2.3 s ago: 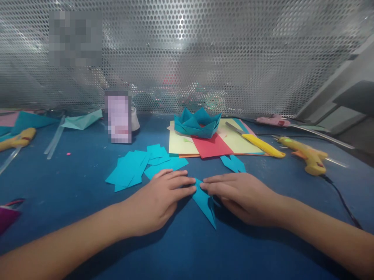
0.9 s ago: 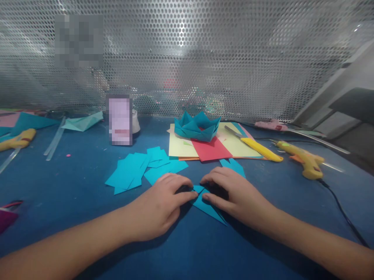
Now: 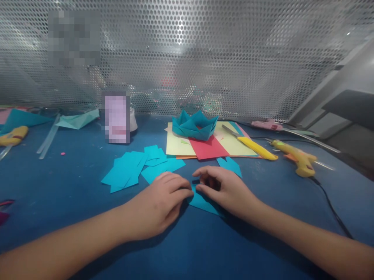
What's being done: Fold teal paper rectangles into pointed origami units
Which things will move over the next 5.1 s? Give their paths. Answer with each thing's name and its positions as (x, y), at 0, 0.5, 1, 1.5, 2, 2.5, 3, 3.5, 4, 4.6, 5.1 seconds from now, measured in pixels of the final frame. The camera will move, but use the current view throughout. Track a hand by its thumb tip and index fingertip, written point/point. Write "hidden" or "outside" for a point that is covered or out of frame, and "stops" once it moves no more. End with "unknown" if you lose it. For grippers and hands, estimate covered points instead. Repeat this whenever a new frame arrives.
left hand: (181, 200)/(197, 199) (179, 200)/(199, 196) (180, 200)/(194, 198) (181, 199)/(194, 195) (180, 197)/(193, 195) (180, 198)/(193, 196) (181, 196)/(194, 196) (179, 196)/(195, 193) stops
right hand: (199, 185)/(194, 178) (199, 188)/(202, 191) (199, 190)/(198, 194) (199, 192)/(196, 195) (198, 195)/(196, 196) (199, 195)/(197, 197) (199, 194)/(196, 196) (204, 190)/(195, 189) (208, 189)/(207, 195) (213, 192)/(207, 197) (215, 192)/(196, 191)

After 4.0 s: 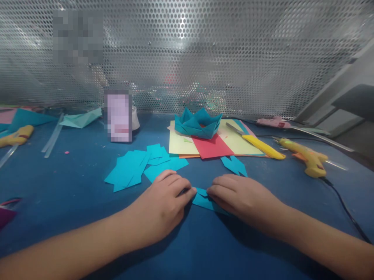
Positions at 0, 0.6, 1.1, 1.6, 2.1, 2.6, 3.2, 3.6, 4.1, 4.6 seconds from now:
teal folded paper piece: (202, 198) (203, 199) (206, 202) (205, 200) (203, 203) (204, 200) (203, 206) (203, 208) (201, 199) (201, 193)
left hand: (183, 199)/(200, 195) (183, 199)/(199, 195) (185, 207)/(198, 193) (185, 200)/(190, 183) (193, 195)/(188, 193) (196, 190)/(194, 188) (198, 194)/(193, 199) (201, 199)/(196, 201) (197, 187)/(192, 194) (197, 189)/(190, 187)
right hand: (214, 192)/(213, 197) (220, 195)/(213, 199) (222, 194)/(201, 193) (219, 197)/(199, 192) (204, 197)/(201, 195) (202, 193)/(204, 195) (201, 197)/(204, 200) (203, 199)/(204, 203) (206, 187)/(205, 192) (212, 185)/(210, 177)

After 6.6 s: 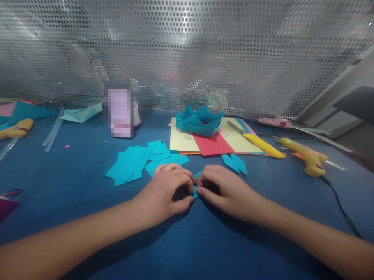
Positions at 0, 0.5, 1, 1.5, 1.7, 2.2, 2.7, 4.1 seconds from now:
left hand: (190, 197)/(191, 194) (190, 194)/(189, 200) (189, 197)/(190, 197) (193, 197)/(192, 198) (192, 198)/(195, 200) (191, 199)/(195, 198) (189, 200)/(198, 206) (194, 187)/(194, 189)
right hand: (200, 189)/(202, 192) (201, 188)/(203, 191) (201, 188)/(202, 190) (201, 189)/(202, 191) (202, 189)/(203, 191) (203, 190)/(204, 192) (204, 188)/(203, 185) (201, 188)/(200, 181)

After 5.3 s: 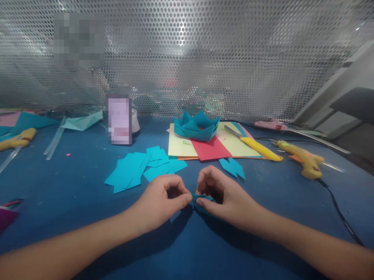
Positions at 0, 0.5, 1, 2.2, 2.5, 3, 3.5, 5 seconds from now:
left hand: (192, 196)/(183, 201) (186, 193)/(187, 190) (192, 202)/(201, 202) (185, 204)/(200, 203) (182, 204)/(198, 201) (182, 203)/(196, 202) (179, 202)/(195, 200) (181, 205)/(194, 196)
right hand: (199, 202)/(201, 187) (202, 198)/(197, 186) (203, 190)/(199, 181) (206, 192)/(199, 189) (200, 190)/(197, 195) (200, 191)/(197, 197) (202, 192)/(198, 200) (202, 196)/(199, 201)

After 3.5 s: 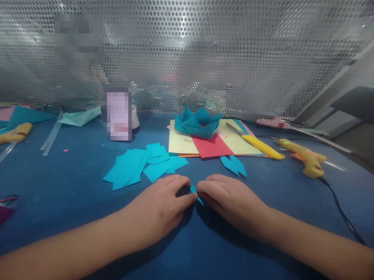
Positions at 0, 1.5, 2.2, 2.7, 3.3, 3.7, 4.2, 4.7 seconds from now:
teal folded paper piece: (198, 195) (198, 197) (205, 199) (204, 195) (198, 198) stops
left hand: (182, 202)/(198, 199) (183, 205)/(197, 195) (184, 206)/(202, 194) (185, 206)/(198, 199) (185, 203)/(194, 205) (188, 202)/(191, 204) (188, 201)/(190, 204) (190, 203)/(197, 206)
right hand: (205, 190)/(200, 199) (205, 195)/(202, 200) (221, 199)/(228, 211) (213, 197)/(211, 192) (208, 200)/(199, 201) (205, 196)/(200, 204) (203, 201)/(203, 209) (202, 203)/(200, 207)

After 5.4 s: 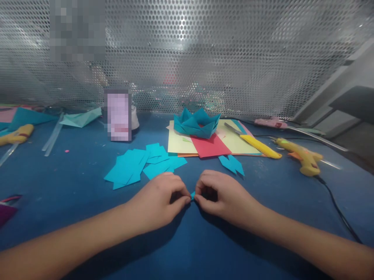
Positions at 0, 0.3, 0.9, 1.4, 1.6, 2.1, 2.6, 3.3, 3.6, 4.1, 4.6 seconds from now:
teal folded paper piece: (193, 196) (194, 196) (196, 195) (197, 194) (196, 194) (196, 195) (201, 172) (188, 178) (187, 183) (193, 181) (192, 184)
left hand: (187, 197)/(186, 204) (186, 198)/(187, 202) (187, 197)/(191, 200) (182, 201)/(187, 209) (177, 204)/(183, 212) (192, 198)/(188, 198) (209, 189)/(195, 192) (209, 192)/(194, 196) (203, 187)/(193, 193) (209, 191)/(187, 194) (208, 195)/(184, 196)
right hand: (201, 196)/(201, 198) (201, 196)/(201, 197) (204, 194)/(199, 192) (207, 193)/(198, 188) (205, 191)/(194, 191) (206, 197)/(199, 195) (196, 196)/(203, 197) (192, 205)/(204, 215) (196, 206)/(211, 225) (193, 202)/(196, 226) (192, 205)/(193, 228)

